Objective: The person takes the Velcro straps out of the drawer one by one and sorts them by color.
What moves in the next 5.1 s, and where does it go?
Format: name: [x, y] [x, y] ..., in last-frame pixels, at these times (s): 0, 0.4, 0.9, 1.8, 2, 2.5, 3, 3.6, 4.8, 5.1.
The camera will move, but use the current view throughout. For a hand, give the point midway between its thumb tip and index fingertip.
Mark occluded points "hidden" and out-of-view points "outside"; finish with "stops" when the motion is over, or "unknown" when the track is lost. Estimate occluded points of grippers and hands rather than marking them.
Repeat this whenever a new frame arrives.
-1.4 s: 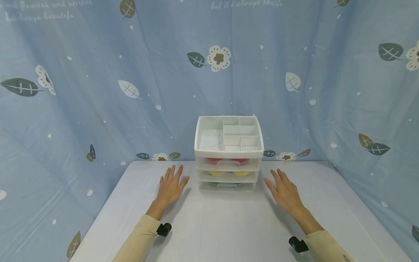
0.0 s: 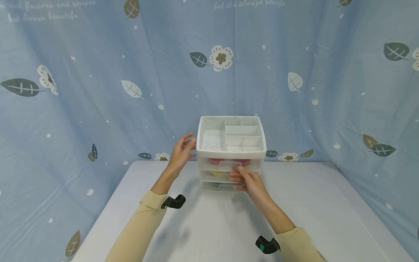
red Velcro strap roll: [243, 162] [243, 162] [243, 162] [243, 162] [243, 162] [243, 162] [243, 162] [243, 162] [235, 170] [234, 170]
clear plastic drawer: [230, 164] [230, 164] [231, 164] [229, 168] [229, 171] [230, 175] stops
right hand: [234, 168] [234, 164] [236, 164] [235, 172] [235, 176] [235, 182] [232, 185] [229, 177] [232, 174] [233, 174]

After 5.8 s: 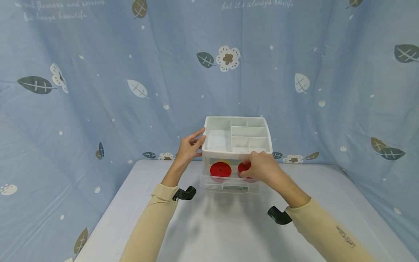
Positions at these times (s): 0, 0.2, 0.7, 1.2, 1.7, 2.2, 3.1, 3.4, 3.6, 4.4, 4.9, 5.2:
red Velcro strap roll: [246, 170] [248, 170] [254, 168] [277, 164] [286, 164] [285, 168] [275, 173] stops
right hand: [241, 173] [242, 172] [249, 169] [271, 165] [282, 166] [282, 170] [273, 174] [273, 173] [272, 174] [274, 172] [273, 167] [273, 164]

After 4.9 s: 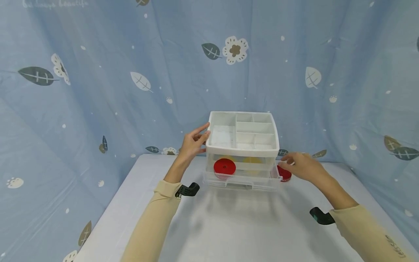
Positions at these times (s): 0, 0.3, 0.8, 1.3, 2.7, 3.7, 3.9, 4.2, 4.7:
red Velcro strap roll: [225, 167] [225, 167] [225, 167] [225, 167] [220, 169] [221, 172] [223, 171] [228, 170] [242, 168]
right hand: [280, 165] [279, 162] [259, 164] [224, 174] [216, 173] [216, 174] [216, 174] [219, 172] [233, 170]

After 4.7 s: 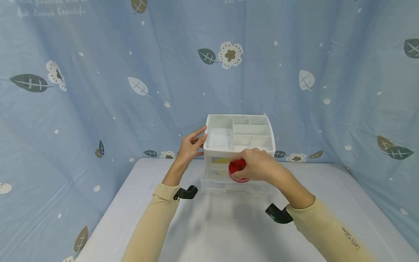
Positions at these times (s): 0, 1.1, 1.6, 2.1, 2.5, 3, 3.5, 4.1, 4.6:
red Velcro strap roll: [239, 170] [291, 166] [302, 169] [305, 177] [301, 177] [297, 175] [297, 175] [296, 175] [299, 177]
right hand: [230, 172] [281, 166] [295, 167] [301, 175] [299, 176] [296, 177] stops

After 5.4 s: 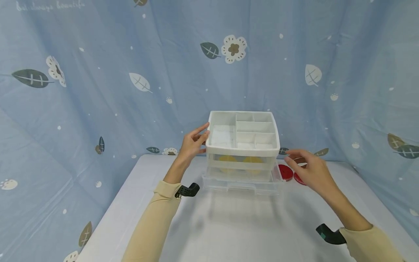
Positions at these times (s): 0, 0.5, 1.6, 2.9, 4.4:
clear plastic drawer: [242, 179] [242, 179] [242, 179] [242, 171] [242, 160]
right hand: [287, 158] [265, 175] [241, 192] [242, 177] [240, 160]

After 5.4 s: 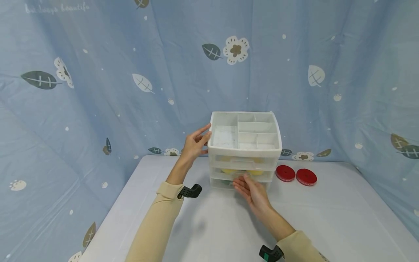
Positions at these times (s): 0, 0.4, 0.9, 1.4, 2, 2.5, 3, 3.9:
clear plastic drawer: [242, 174] [242, 173] [242, 173] [242, 174] [243, 180] [243, 185] [242, 189] [242, 189]
right hand: [241, 177] [240, 175] [239, 175] [240, 176] [240, 185] [240, 194] [239, 199] [239, 201]

